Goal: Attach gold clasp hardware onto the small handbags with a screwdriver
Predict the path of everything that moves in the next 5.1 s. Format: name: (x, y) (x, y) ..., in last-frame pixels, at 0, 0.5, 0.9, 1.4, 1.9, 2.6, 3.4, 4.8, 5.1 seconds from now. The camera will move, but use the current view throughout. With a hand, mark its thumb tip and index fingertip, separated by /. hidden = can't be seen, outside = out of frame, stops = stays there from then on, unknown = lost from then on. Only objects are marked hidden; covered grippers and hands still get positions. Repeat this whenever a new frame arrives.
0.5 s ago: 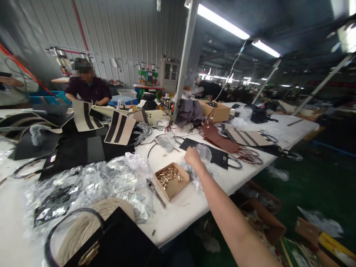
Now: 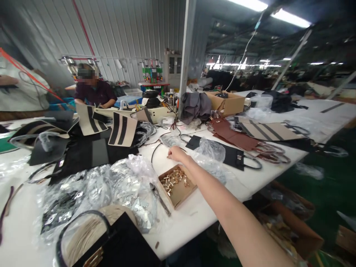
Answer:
right hand: (168, 158)/(168, 157) (169, 164)/(169, 163) (148, 171)/(150, 164) (115, 244)/(115, 228) (122, 241)/(122, 231) (130, 236)/(127, 238) (133, 247)/(149, 208) outside outside

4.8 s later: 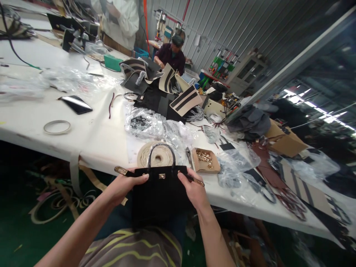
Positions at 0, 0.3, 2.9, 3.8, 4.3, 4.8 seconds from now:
small black and beige handbag panel with handle: (160, 194) (157, 189) (163, 189) (158, 176) (155, 172) (155, 172)
left hand: (151, 175)/(151, 174) (143, 175)/(146, 170) (142, 194)/(145, 186) (142, 163)/(145, 165) (144, 156)/(138, 163) (142, 153)/(135, 156)
right hand: (179, 173)/(178, 171) (176, 167)/(174, 164) (199, 172)/(199, 165) (180, 159)/(180, 155) (171, 154)/(172, 153) (170, 154)/(172, 155)

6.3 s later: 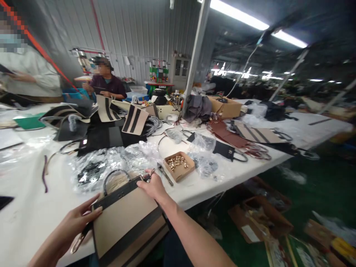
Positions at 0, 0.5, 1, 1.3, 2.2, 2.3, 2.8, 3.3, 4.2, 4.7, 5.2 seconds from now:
small black and beige handbag panel with handle: (128, 221) (130, 221) (129, 219) (130, 220) (128, 226) (127, 227) (128, 225) (129, 225) (121, 229) stops
small silver metal backing plate: hidden hidden hidden (99, 167) (118, 195) (118, 195) (119, 198) (119, 197) (116, 202) stops
left hand: (104, 203)/(101, 193) (102, 210)/(100, 196) (100, 211)/(98, 194) (100, 214)/(99, 191) (104, 210)/(113, 194) (107, 207)/(115, 194) (113, 206)/(114, 195) (113, 207)/(113, 195) (110, 202)/(112, 190) (104, 203)/(107, 199) (111, 208)/(116, 204)
right hand: (138, 183)/(145, 170) (139, 184)/(148, 167) (104, 169)/(100, 171) (102, 171)/(100, 173) (117, 194)/(120, 192) (117, 194)/(120, 193) (121, 196)/(118, 200) (123, 193)/(119, 199) (125, 205)/(115, 204) stops

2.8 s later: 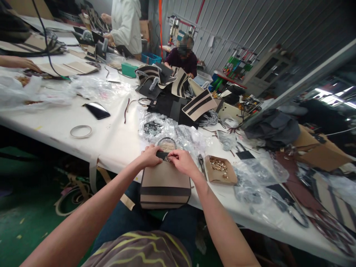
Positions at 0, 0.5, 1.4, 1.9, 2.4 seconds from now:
left hand: (160, 160)/(162, 152) (160, 160)/(161, 152) (166, 157)/(166, 149) (167, 155)/(163, 152) (168, 161)/(167, 161)
right hand: (170, 158)/(167, 159) (171, 156)/(166, 158) (173, 166)/(167, 160) stops

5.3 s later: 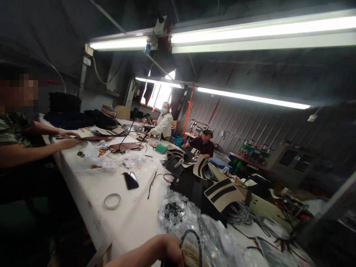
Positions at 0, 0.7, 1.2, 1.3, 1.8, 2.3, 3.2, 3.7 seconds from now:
small black and beige handbag panel with handle: (181, 263) outside outside outside outside outside outside outside

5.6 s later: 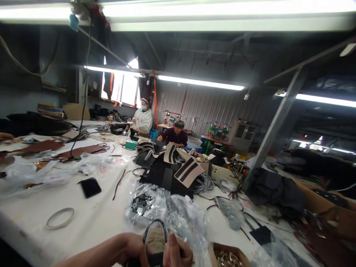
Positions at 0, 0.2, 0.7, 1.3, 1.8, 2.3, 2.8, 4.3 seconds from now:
small black and beige handbag panel with handle: (153, 261) outside outside outside outside (155, 263) (155, 261) (150, 266)
left hand: outside outside outside outside outside/(155, 266) outside/(154, 265) outside/(155, 259) outside/(154, 264)

